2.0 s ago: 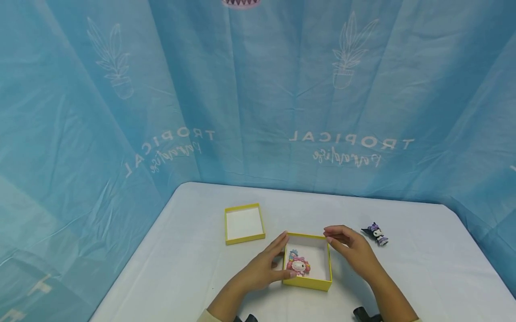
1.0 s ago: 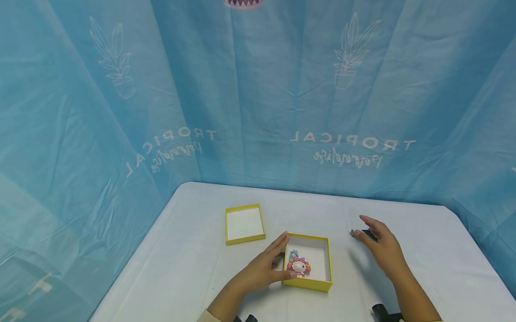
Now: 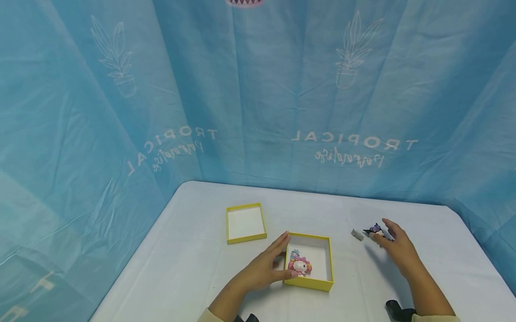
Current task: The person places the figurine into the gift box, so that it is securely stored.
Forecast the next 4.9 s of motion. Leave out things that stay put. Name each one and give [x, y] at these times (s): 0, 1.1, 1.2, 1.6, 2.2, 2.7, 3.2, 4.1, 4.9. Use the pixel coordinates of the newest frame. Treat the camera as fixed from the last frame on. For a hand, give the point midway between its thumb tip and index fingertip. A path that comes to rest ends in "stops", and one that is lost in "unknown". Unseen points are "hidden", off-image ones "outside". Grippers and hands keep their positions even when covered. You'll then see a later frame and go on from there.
black and purple Kuromi figurine: [378, 233] [374, 237] [374, 237] [374, 235] [374, 232] [373, 230] [366, 230] [355, 232] [339, 233]
right hand: [367, 224] [362, 237] [362, 236] [362, 234] [362, 231] [358, 228] [353, 229] [343, 231] [327, 232]

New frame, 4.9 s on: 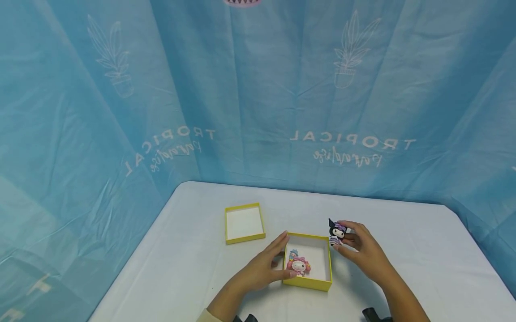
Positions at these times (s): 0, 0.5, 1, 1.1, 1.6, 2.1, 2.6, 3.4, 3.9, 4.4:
black and purple Kuromi figurine: [337, 233] [330, 233] [326, 235] [325, 235] [322, 238] [317, 244] [317, 251] [317, 253] stops
right hand: [325, 232] [318, 233] [314, 235] [313, 235] [309, 237] [307, 243] [305, 249] stops

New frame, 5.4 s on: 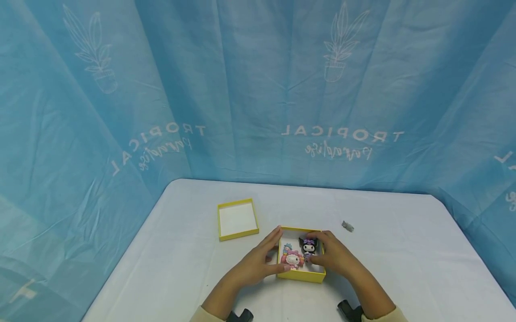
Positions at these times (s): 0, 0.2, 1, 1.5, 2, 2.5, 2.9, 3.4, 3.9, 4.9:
right hand: [297, 247] [296, 245] [300, 236] [310, 225] [319, 219] [328, 215] [335, 213] [341, 217] [341, 222] [342, 227]

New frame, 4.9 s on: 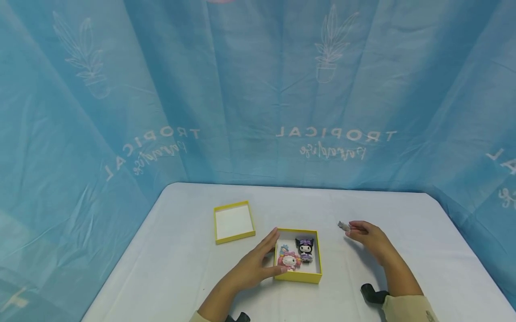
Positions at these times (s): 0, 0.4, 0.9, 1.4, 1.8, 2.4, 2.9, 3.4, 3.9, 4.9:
right hand: [338, 227] [338, 226] [337, 227] [336, 228] [336, 228] [338, 228] [340, 228] [338, 224] [336, 227] [328, 230]

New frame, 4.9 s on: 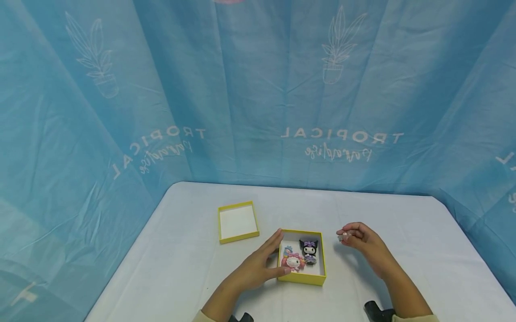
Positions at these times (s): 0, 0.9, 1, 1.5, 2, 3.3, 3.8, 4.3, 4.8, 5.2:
small gray figurine: [343, 236] [339, 238] [338, 238] [333, 240] [330, 240] [319, 249] [317, 252] [315, 254] [311, 260] [310, 263]
right hand: [333, 232] [327, 232] [326, 232] [322, 233] [317, 237] [308, 247] [306, 249] [305, 251] [302, 257] [302, 261]

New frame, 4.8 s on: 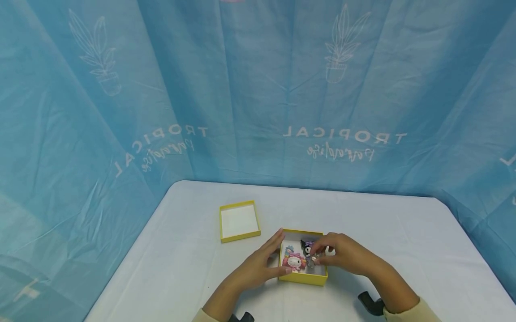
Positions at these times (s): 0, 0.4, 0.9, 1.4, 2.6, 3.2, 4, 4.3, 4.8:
small gray figurine: [313, 259] [312, 263] [311, 266] [311, 267] [311, 269] [312, 270] stops
right hand: [303, 256] [303, 260] [301, 266] [301, 268] [301, 271] [302, 271] [301, 256] [302, 248] [306, 245]

